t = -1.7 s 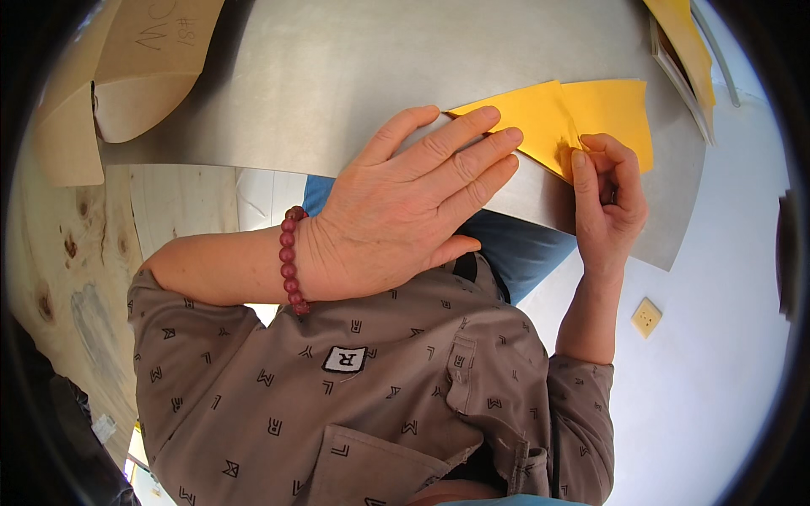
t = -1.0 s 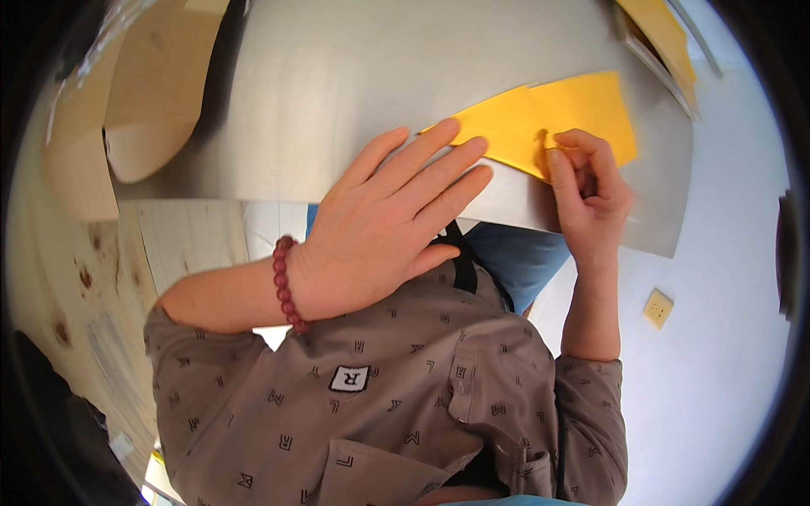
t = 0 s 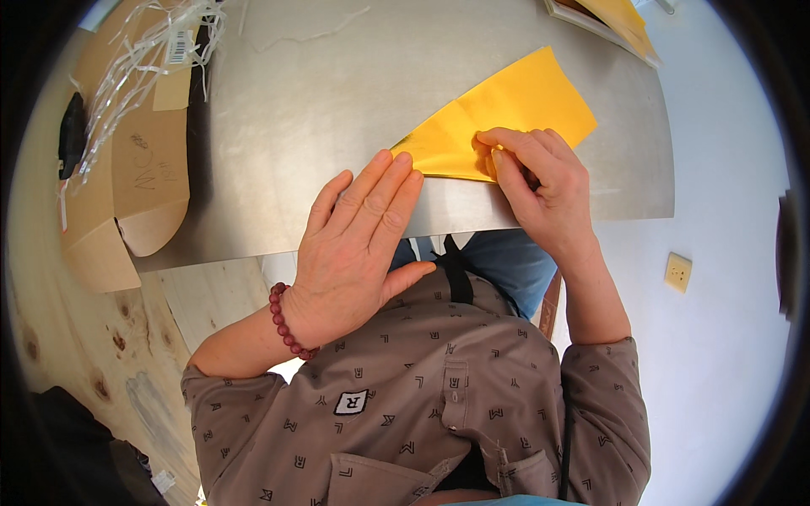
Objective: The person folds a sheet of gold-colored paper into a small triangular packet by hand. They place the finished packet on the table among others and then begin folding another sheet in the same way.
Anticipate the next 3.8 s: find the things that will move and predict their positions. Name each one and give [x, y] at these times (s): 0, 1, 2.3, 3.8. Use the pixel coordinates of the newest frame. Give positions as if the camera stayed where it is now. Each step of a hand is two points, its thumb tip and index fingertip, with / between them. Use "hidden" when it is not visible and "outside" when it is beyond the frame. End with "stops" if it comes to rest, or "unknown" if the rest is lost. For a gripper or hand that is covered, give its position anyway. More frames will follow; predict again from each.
left hand: [416, 265]/[414, 175] [425, 240]/[419, 165] [492, 256]/[502, 187] [573, 240]/[600, 205]
right hand: [500, 156]/[490, 141] [495, 159]/[483, 128] [517, 229]/[516, 189] [554, 117]/[528, 97]

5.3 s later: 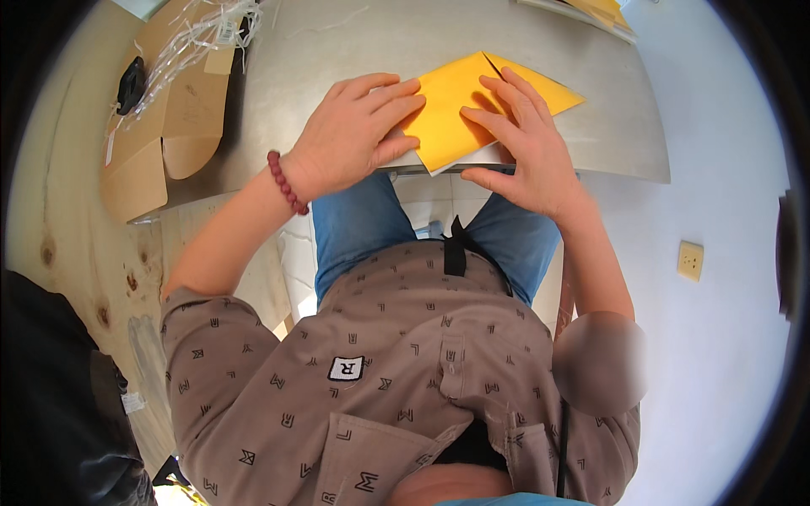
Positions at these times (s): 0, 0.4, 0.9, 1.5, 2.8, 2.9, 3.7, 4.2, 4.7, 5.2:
gold-colored paper sheet: [471, 106] [467, 106] [465, 109] [476, 95] [481, 93] [481, 94] [480, 93] [478, 92] [477, 91] [469, 87]
left hand: [409, 133]/[418, 100] [395, 152]/[406, 106] [410, 164]/[405, 112] [412, 110]/[398, 106] [441, 197]/[443, 123] [440, 200]/[443, 121] [437, 197]/[428, 115] [436, 195]/[424, 116] [438, 188]/[424, 113] [438, 177]/[424, 111]
right hand: [473, 159]/[474, 112] [472, 166]/[475, 122] [472, 164]/[480, 132] [488, 119]/[493, 121] [494, 111]/[503, 115] [495, 112]/[503, 116] [488, 109]/[499, 113] [489, 109]/[501, 106] [487, 106]/[487, 80] [469, 123]/[477, 85]

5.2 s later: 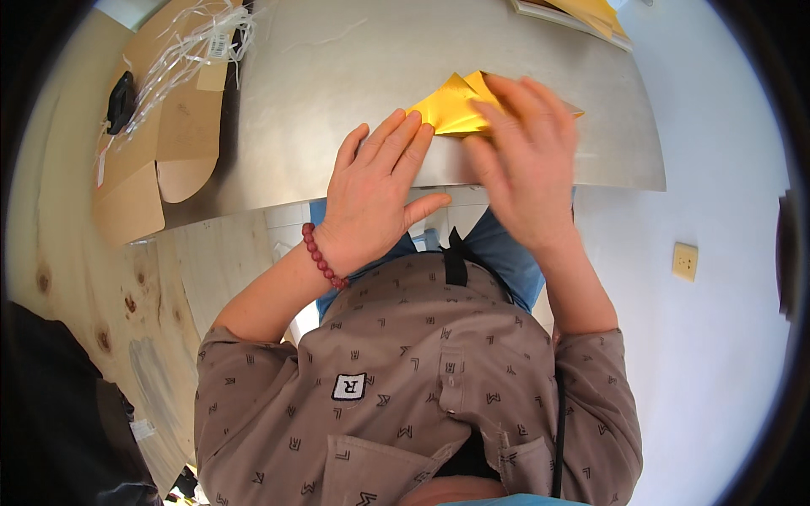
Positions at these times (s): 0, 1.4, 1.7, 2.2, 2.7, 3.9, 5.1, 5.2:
gold-colored paper sheet: [471, 105] [485, 110] [486, 110] [486, 111] [488, 112] [488, 119] [480, 120] [479, 122]
left hand: [440, 196]/[425, 129] [439, 188]/[423, 128] [466, 196]/[456, 129] [444, 204]/[439, 134] [436, 182]/[428, 129] [474, 129]/[465, 88] [488, 157]/[461, 88] [489, 158]/[468, 91]
right hand: [471, 142]/[479, 103] [496, 189]/[494, 144] [503, 187]/[494, 148] [513, 185]/[498, 149] [532, 155]/[539, 112] [525, 107]/[515, 79] [503, 114]/[492, 89] [499, 110]/[489, 86]

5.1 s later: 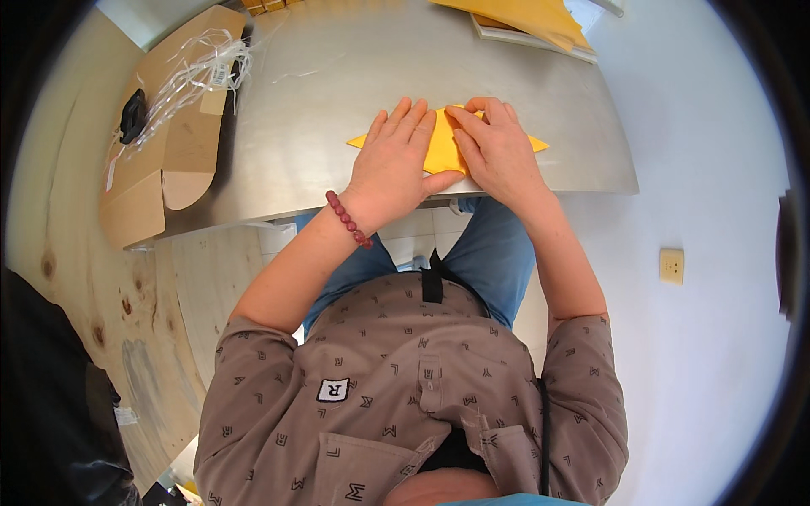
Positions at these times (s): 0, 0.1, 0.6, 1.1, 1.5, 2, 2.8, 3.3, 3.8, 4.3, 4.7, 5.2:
gold-colored paper sheet: [445, 139] [446, 141] [446, 143] [446, 144] [442, 144] [451, 141] [431, 121] [437, 121] [435, 123] [438, 124] stops
left hand: [455, 173]/[429, 111] [456, 174]/[435, 114] [409, 181]/[407, 131] [336, 194]/[333, 154] [411, 201]/[407, 159] [396, 195]/[395, 153] [418, 213]/[405, 159] [446, 223]/[427, 168] [445, 224]/[430, 169] [427, 215]/[429, 170] [426, 102]/[430, 94] [430, 117]/[443, 91]
right hand: [466, 132]/[455, 109] [463, 129]/[453, 108] [465, 132]/[457, 108] [466, 131]/[457, 108] [469, 133]/[459, 107] [478, 176]/[467, 153] [447, 96]/[459, 86] [443, 111]/[447, 87] unknown

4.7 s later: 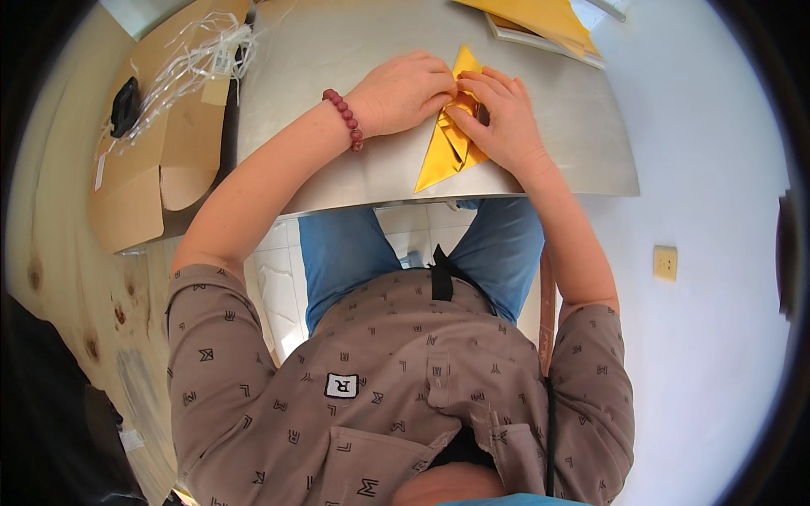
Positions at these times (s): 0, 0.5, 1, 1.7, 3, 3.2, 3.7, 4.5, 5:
gold-colored paper sheet: [456, 124] [456, 122] [454, 125] [457, 125] [457, 149] [458, 149] [462, 135] [464, 126] [464, 140]
left hand: [442, 100]/[446, 91] [443, 115]/[457, 89] [443, 117]/[458, 93] [444, 115]/[458, 91] [446, 151]/[453, 109] [446, 155]/[452, 107] [445, 163]/[455, 112] [452, 144]/[453, 107] [449, 162]/[456, 122]
right hand: [452, 111]/[458, 83] [465, 114]/[482, 76] [471, 133]/[472, 102] [478, 198]/[466, 172] [473, 205]/[473, 180] [474, 200]/[477, 176] [474, 183]/[481, 179] [479, 160]/[491, 170] [473, 204]/[466, 208]

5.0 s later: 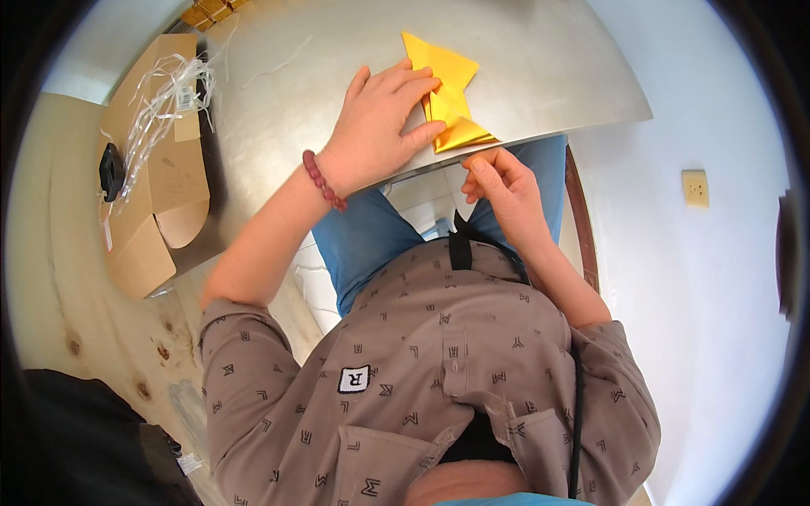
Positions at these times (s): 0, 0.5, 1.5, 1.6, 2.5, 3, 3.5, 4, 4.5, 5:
gold-colored paper sheet: [445, 99] [457, 109] [437, 99] [437, 99] [434, 97] [433, 100] [432, 98] [442, 89] [441, 92] [431, 83]
left hand: [435, 125]/[433, 83] [454, 134]/[432, 93] [428, 111]/[440, 107] stops
right hand: [471, 164]/[467, 169] [485, 165]/[482, 151] [490, 127]/[483, 120] [491, 126]/[483, 120] [502, 109]/[491, 123] [514, 107]/[498, 105] [495, 123]/[496, 129] [496, 125]/[495, 132] [481, 129]/[474, 122] [468, 139]/[461, 132]

